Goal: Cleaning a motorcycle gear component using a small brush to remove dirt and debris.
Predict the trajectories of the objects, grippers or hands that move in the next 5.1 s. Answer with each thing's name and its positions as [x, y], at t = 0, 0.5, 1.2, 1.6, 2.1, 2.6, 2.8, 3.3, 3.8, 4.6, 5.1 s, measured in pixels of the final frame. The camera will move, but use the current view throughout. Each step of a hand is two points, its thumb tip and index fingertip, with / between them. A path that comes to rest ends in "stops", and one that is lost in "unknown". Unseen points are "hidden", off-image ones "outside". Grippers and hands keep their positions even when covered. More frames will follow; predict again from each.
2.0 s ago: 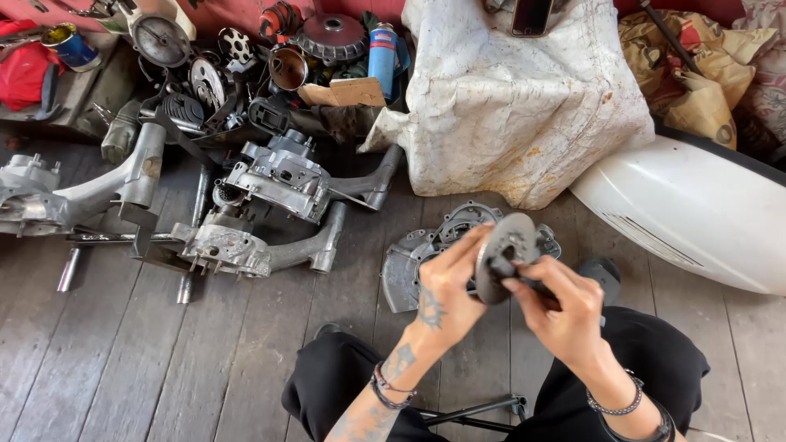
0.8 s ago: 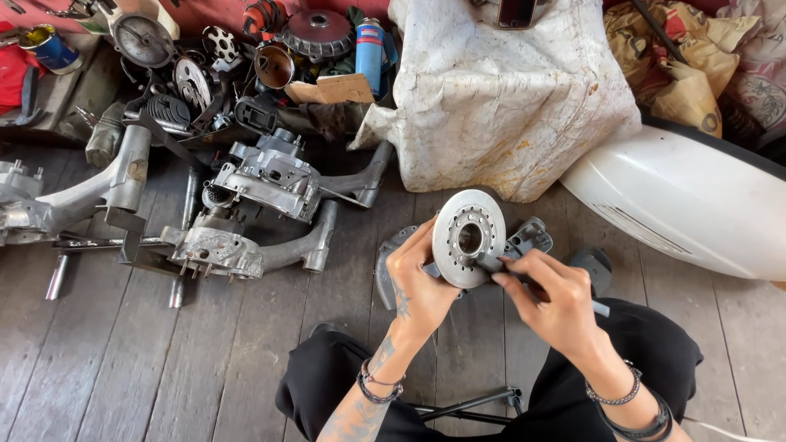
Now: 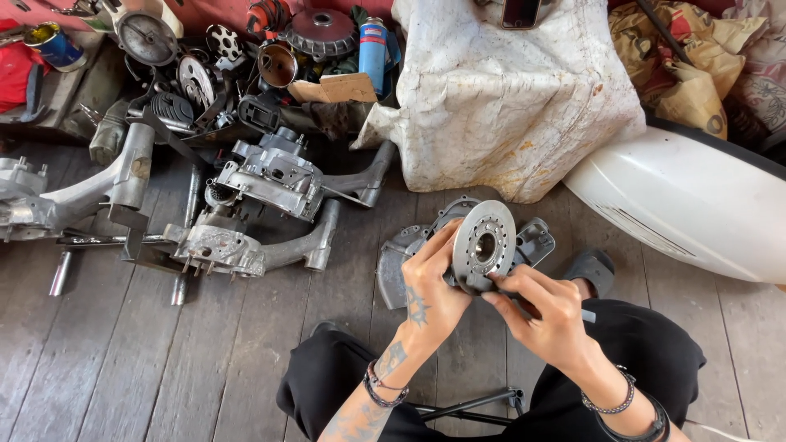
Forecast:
round metal gear with perforated disc: [484, 247] [487, 247] [499, 254] [512, 270] [506, 280] [501, 281] [500, 284] [503, 286] [504, 284] [499, 275] [480, 245]
small dark gray brush: [526, 298] [524, 296] [529, 294] [565, 267] [570, 272] [578, 270] [573, 270] [567, 270] [557, 279] [539, 292] [526, 302]
left hand: [471, 256]/[477, 232] [490, 250]/[479, 228] [492, 256]/[493, 233] [514, 271]/[517, 248] [502, 283]/[507, 257] [497, 287]/[505, 259] [497, 291]/[505, 264] [504, 291]/[506, 272] [506, 284]/[510, 265] [499, 277]/[503, 254] [479, 249]/[470, 228]
right hand: [488, 292]/[502, 293] [489, 284]/[496, 287] [497, 280]/[503, 285] [536, 250]/[546, 261] [535, 255]/[543, 262] [543, 250]/[549, 253] [536, 257]/[544, 260] [530, 251]/[537, 257] [517, 261]/[527, 270] [498, 276]/[505, 282] [491, 289]/[494, 293]

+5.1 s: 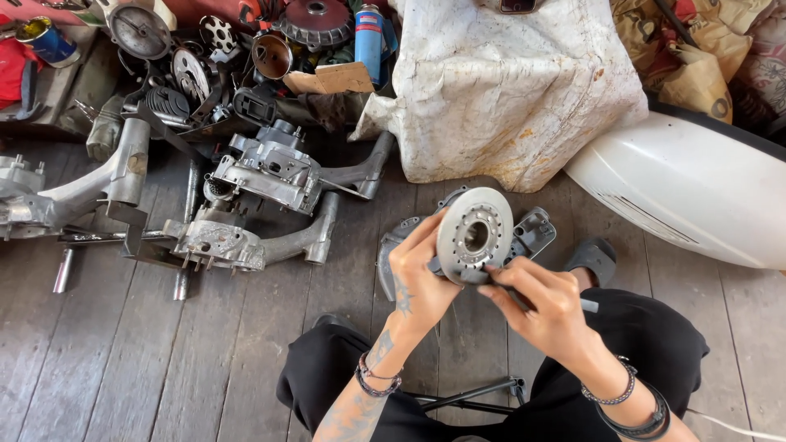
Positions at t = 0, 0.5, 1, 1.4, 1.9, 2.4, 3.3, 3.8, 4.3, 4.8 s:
round metal gear with perforated disc: [475, 236] [463, 232] [462, 233] [482, 247] [492, 258] [503, 266] [459, 265] [462, 273] [470, 270] [476, 267]
small dark gray brush: [523, 292] [526, 291] [552, 260] [561, 257] [565, 259] [568, 259] [570, 249] [581, 261] [567, 260] [563, 248]
left hand: [475, 240]/[466, 218] [465, 235]/[455, 217] [460, 237]/[450, 216] [485, 248]/[481, 222] [494, 262]/[494, 232] [502, 268]/[507, 241] [481, 274]/[455, 242] [467, 295]/[480, 235] [451, 299]/[474, 243] [453, 296]/[472, 236]
right hand: [487, 280]/[491, 284] [484, 280]/[492, 285] [518, 248]/[523, 248] [528, 241]/[531, 242] [533, 242]/[538, 246] [532, 241]/[542, 249] [552, 245]/[546, 245] [532, 305]/[550, 272] [497, 312]/[529, 278] [576, 280]/[533, 234]

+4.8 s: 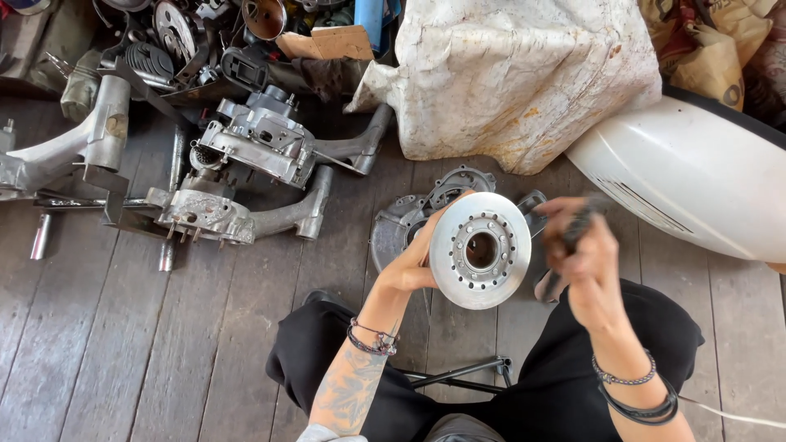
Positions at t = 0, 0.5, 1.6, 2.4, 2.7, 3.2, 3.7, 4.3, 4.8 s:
round metal gear with perforated disc: [480, 250] [460, 244] [451, 238] [472, 243] [465, 240] [483, 242] [485, 248] [468, 241] [471, 253]
small dark gray brush: [572, 233] [521, 252] [502, 258] [493, 291] [486, 304] [516, 319] [536, 314] [514, 302] [529, 248]
left hand: [454, 279]/[477, 217] [444, 204]/[455, 222] [439, 206]/[449, 220] [458, 211]/[472, 215] [449, 213]/[463, 213] [467, 238]/[476, 231] [481, 249]/[479, 238] [459, 222]/[471, 226] [459, 201]/[480, 232]
right hand: [587, 268]/[540, 218] [478, 277]/[503, 217] [479, 256]/[479, 258] [477, 265]/[481, 265] [477, 273]/[474, 275] [498, 254]/[493, 259] [503, 246]/[499, 253] [494, 260]/[491, 263] [494, 239]/[493, 235]

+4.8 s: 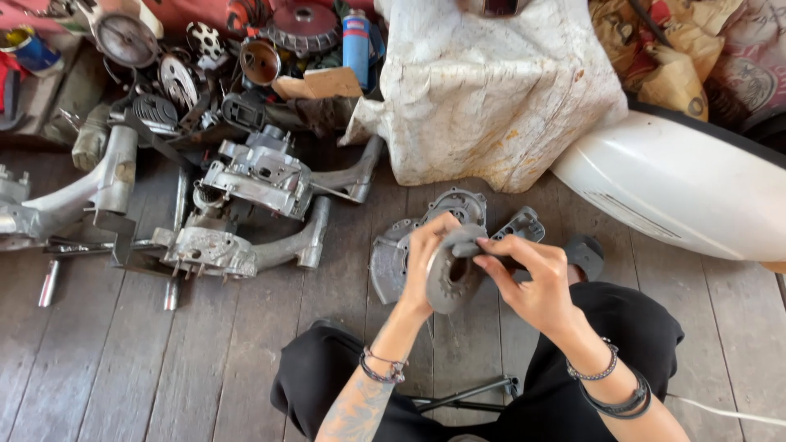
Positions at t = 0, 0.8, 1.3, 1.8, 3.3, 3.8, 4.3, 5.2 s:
round metal gear with perforated disc: [457, 269] [460, 276] [440, 263] [436, 257] [431, 257] [440, 269] stops
small dark gray brush: [511, 260] [506, 276] [511, 266] [517, 265] [511, 269] [552, 238] [520, 259] [497, 275]
left hand: [441, 221]/[465, 249] [462, 244]/[458, 263] [439, 227]/[437, 247] [429, 221]/[430, 241] [420, 226]/[420, 241] [419, 232]/[427, 248] [414, 229]/[423, 246] [426, 234]/[431, 244]
right hand: [479, 254]/[477, 251] [478, 268]/[476, 273] [486, 263]/[486, 268] [481, 268]/[484, 267] [473, 269]/[480, 271] [557, 220]/[554, 220] [509, 254]/[506, 239] [474, 285]/[483, 261]

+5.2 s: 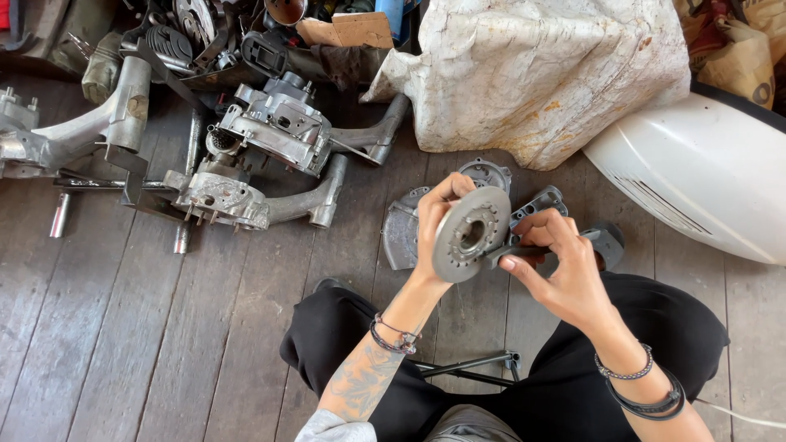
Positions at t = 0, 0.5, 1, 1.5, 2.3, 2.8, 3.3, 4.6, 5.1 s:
round metal gear with perforated disc: [472, 233] [463, 229] [448, 226] [493, 226] [496, 247] [502, 245] [503, 248] [495, 236] [454, 223]
small dark gray brush: [531, 253] [536, 257] [531, 248] [551, 249] [582, 231] [559, 245] [552, 249] [514, 282] [576, 228]
left hand: [462, 202]/[466, 212] [456, 191]/[447, 211] [437, 185]/[442, 207] [475, 194]/[501, 207] [493, 211]/[506, 229] [505, 211]/[508, 228] [501, 212]/[508, 232] [489, 206]/[498, 224] [461, 201]/[470, 217]
right hand: [504, 260]/[517, 236] [520, 257]/[518, 265] [526, 244]/[512, 230] [533, 247]/[524, 242] [564, 217]/[561, 212] [529, 233]/[533, 240] [521, 239]/[529, 241] [481, 280]/[495, 280] [555, 213]/[570, 226]

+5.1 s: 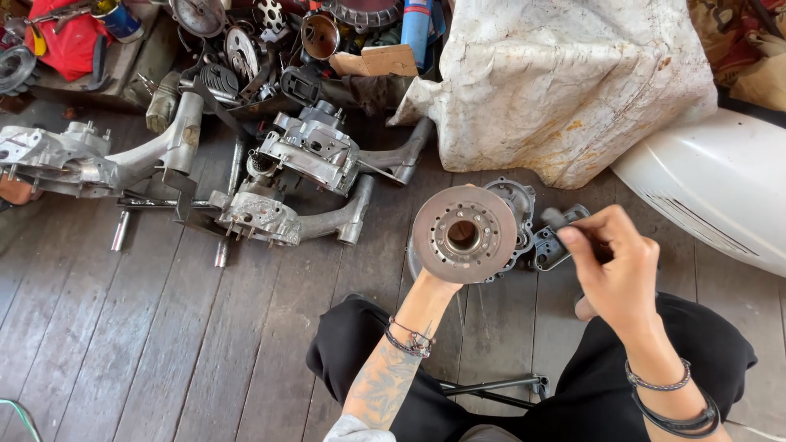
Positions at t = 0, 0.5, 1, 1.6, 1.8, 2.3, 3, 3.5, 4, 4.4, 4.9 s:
round metal gear with perforated disc: [464, 235] [494, 270] [478, 263] [489, 259] [484, 259] [490, 262] [487, 266] [494, 278] [501, 272] [544, 259] [541, 267]
small dark gray brush: [587, 241] [585, 255] [565, 247] [557, 268] [552, 266] [557, 264] [547, 298] [544, 307] [593, 256] [645, 267] [645, 280]
left hand: [470, 213]/[481, 229] [487, 218]/[500, 255] [465, 229]/[485, 248] [475, 236]/[496, 243] [475, 233]/[490, 240] [489, 235]/[498, 248] [471, 230]/[487, 250] [481, 261]/[503, 258] [489, 233]/[513, 242] [517, 324]/[544, 248] [532, 321]/[545, 244]
right hand: [566, 226]/[582, 239] [538, 267]/[564, 233] [547, 251]/[553, 233] [525, 252]/[531, 254] [521, 251]/[529, 254] [525, 252]/[530, 252] [508, 282]/[526, 253] [509, 295]/[512, 271] [538, 245]/[529, 231] [604, 249]/[584, 237] [600, 256]/[583, 249]

